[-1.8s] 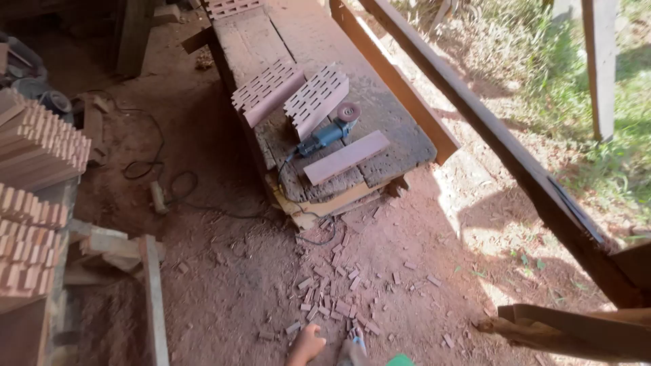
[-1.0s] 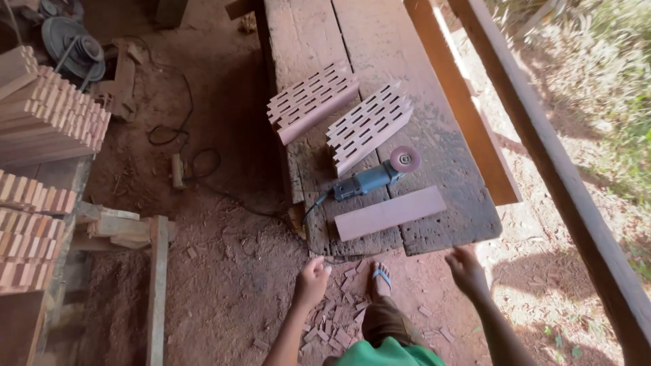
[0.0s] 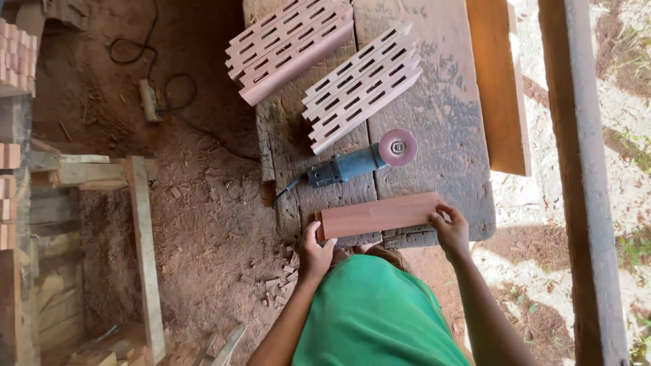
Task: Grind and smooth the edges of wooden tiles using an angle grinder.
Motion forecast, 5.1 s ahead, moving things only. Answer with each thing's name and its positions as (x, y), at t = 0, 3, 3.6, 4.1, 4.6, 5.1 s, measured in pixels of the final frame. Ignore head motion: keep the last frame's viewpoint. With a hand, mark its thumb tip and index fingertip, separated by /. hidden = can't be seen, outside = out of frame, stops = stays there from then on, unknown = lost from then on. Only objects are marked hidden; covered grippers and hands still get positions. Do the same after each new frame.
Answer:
reddish slotted wooden slat: (378, 216) outside (360, 240) (353, 277) (360, 274) (362, 272)
blue angle grinder: (358, 164) outside (538, 349) (471, 345) (461, 338) (450, 331)
left hand: (333, 240)/(319, 223) outside/(465, 365) (349, 243)/(356, 207) (341, 269)/(337, 242) (331, 280)/(331, 258) (330, 277)/(334, 264)
right hand: (433, 215)/(440, 206) (542, 311)/(543, 259) (543, 314)/(560, 291) (464, 312)/(486, 298) (448, 302)/(478, 295) (438, 300)/(469, 292)

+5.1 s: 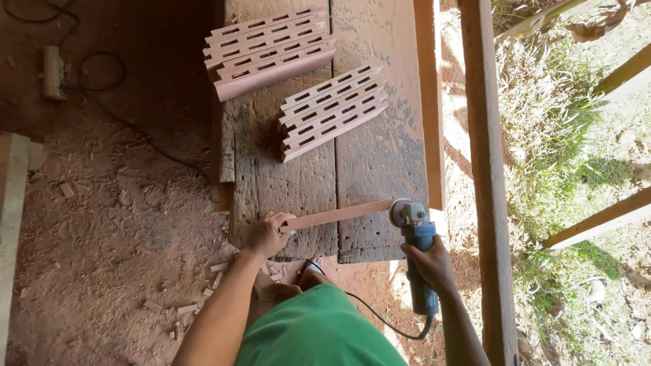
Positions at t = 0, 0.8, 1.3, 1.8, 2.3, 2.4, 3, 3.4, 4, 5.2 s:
reddish slotted wooden slat: (341, 215) (341, 203) (355, 198) (345, 202) (342, 212) (341, 213) (341, 210) (337, 213) (336, 212) (336, 201)
blue angle grinder: (420, 254) (368, 240) (340, 235) (327, 244) (366, 250) (378, 249) (439, 242) (415, 243) (382, 243) (339, 247)
left hand: (288, 231)/(294, 219) (291, 222)/(297, 209) (300, 214)/(307, 202) (294, 215)/(299, 206) (289, 230)/(298, 219) (289, 231)/(297, 220) (290, 234)/(291, 213) (286, 232)/(290, 220) (283, 231)/(288, 220) (279, 224)/(287, 212)
right hand: (392, 246)/(413, 243) (338, 242)/(362, 231) (310, 240)/(335, 225) (300, 255)/(322, 222) (338, 252)/(359, 233) (349, 249)/(369, 234) (416, 226)/(435, 231) (396, 234)/(412, 234) (356, 241)/(377, 234) (318, 253)/(338, 226)

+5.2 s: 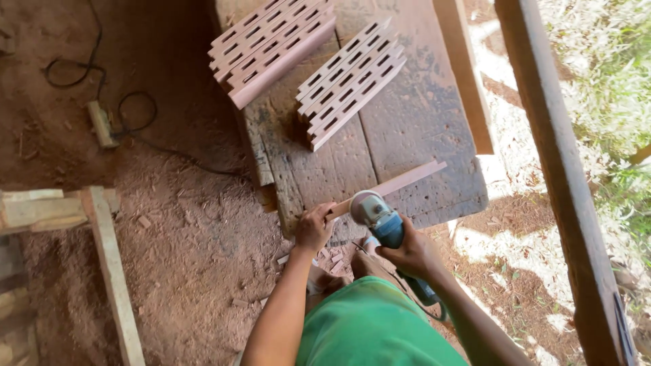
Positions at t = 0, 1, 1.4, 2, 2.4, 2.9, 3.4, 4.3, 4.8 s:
reddish slotted wooden slat: (387, 187) (373, 197) (384, 190) (375, 197) (375, 196) (376, 194) (385, 187) (400, 183) (391, 189)
blue angle grinder: (393, 242) (458, 223) (398, 238) (470, 225) (483, 220) (440, 224) (410, 237) (398, 234) (369, 246)
left hand: (332, 220)/(337, 207) (328, 222)/(331, 207) (326, 219)/(331, 207) (328, 224)/(329, 210) (329, 223)/(330, 210) (328, 222)/(330, 209) (331, 221)/(328, 200) (342, 210)/(344, 198) (338, 216)/(340, 203)
right hand: (371, 252)/(389, 218) (428, 219)/(453, 203) (380, 247)/(393, 212) (442, 220)/(465, 200) (453, 213)/(477, 197) (412, 228)/(435, 199) (388, 245)/(406, 218) (365, 245)/(387, 215) (345, 259)/(365, 221)

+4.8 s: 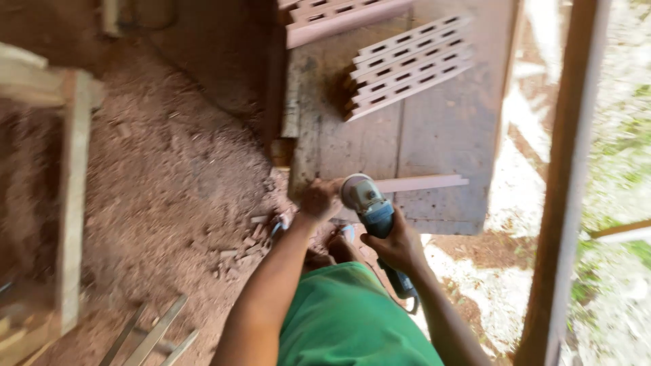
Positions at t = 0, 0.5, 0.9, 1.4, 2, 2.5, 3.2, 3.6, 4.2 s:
reddish slotted wooden slat: (401, 185) (379, 195) (388, 196) (378, 189) (381, 188) (391, 203) (407, 201) (393, 198) (390, 201)
blue angle grinder: (381, 232) (445, 236) (492, 243) (464, 232) (433, 228) (496, 264) (478, 273) (475, 250) (467, 246)
left hand: (340, 198)/(347, 185) (319, 208)/(327, 196) (333, 212)/(332, 189) (334, 203)/(335, 195) (337, 203)/(338, 195) (357, 211)/(351, 193) (384, 207)/(376, 200) (341, 219)/(333, 186) (339, 210)/(342, 202)
right hand: (357, 239)/(381, 208) (417, 231)/(436, 223) (468, 226)/(487, 232) (435, 225)/(457, 219) (411, 228)/(429, 209) (480, 251)/(495, 251) (463, 266)/(478, 258) (453, 239)/(473, 240) (444, 237)/(463, 236)

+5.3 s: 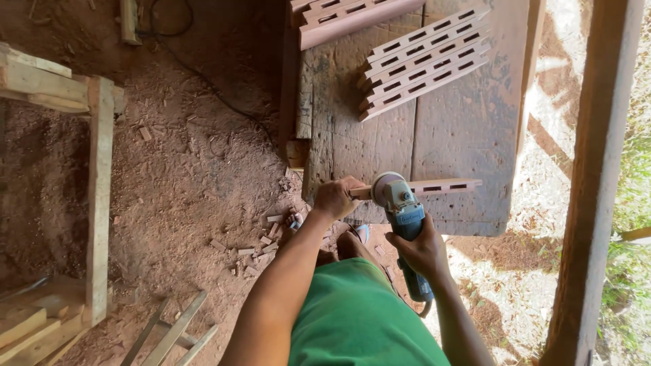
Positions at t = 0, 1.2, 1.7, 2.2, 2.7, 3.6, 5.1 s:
reddish slotted wooden slat: (417, 188) (397, 194) (398, 195) (390, 192) (394, 188) (388, 183) (392, 187)
blue angle grinder: (409, 234) (423, 247) (477, 244) (475, 240) (451, 234) (475, 229) (480, 235)
left hand: (356, 197)/(362, 190) (347, 205)/(352, 196) (345, 210)/(349, 200) (336, 209)/(340, 191) (344, 203)/(348, 190) (337, 200)/(341, 188) (337, 200)/(343, 189)
right hand: (379, 238)/(406, 216) (393, 247)/(420, 222) (450, 234)/(473, 230) (446, 230)/(468, 228) (424, 230)/(449, 214) (450, 220)/(472, 215) (451, 226)/(474, 225)

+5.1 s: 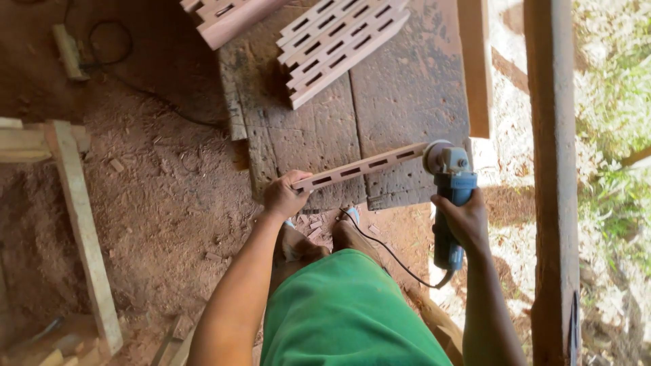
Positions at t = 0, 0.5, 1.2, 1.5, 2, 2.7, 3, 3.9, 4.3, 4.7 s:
reddish slotted wooden slat: (361, 168) (361, 166) (374, 162) (375, 163) (371, 165) (377, 160) (377, 161) (361, 162) (354, 169) (353, 173)
blue angle grinder: (453, 203) (394, 213) (349, 215) (350, 215) (406, 219) (353, 218) (337, 218) (375, 212) (393, 212) (418, 211)
left hand: (307, 191)/(311, 178) (305, 184)/(311, 173) (313, 182)/(318, 173) (314, 181)/(315, 167) (314, 184)/(314, 174) (318, 180)/(318, 170) (316, 179)/(315, 174) (303, 189)/(304, 177) (300, 195)/(301, 183) (298, 198)/(299, 187)
right hand: (420, 199)/(447, 193) (362, 217)/(390, 205) (319, 229)/(348, 195) (324, 229)/(347, 196) (378, 215)/(403, 207) (323, 229)/(350, 203) (312, 233)/(339, 194) (347, 219)/(375, 191) (361, 216)/(388, 192) (386, 210)/(413, 195)

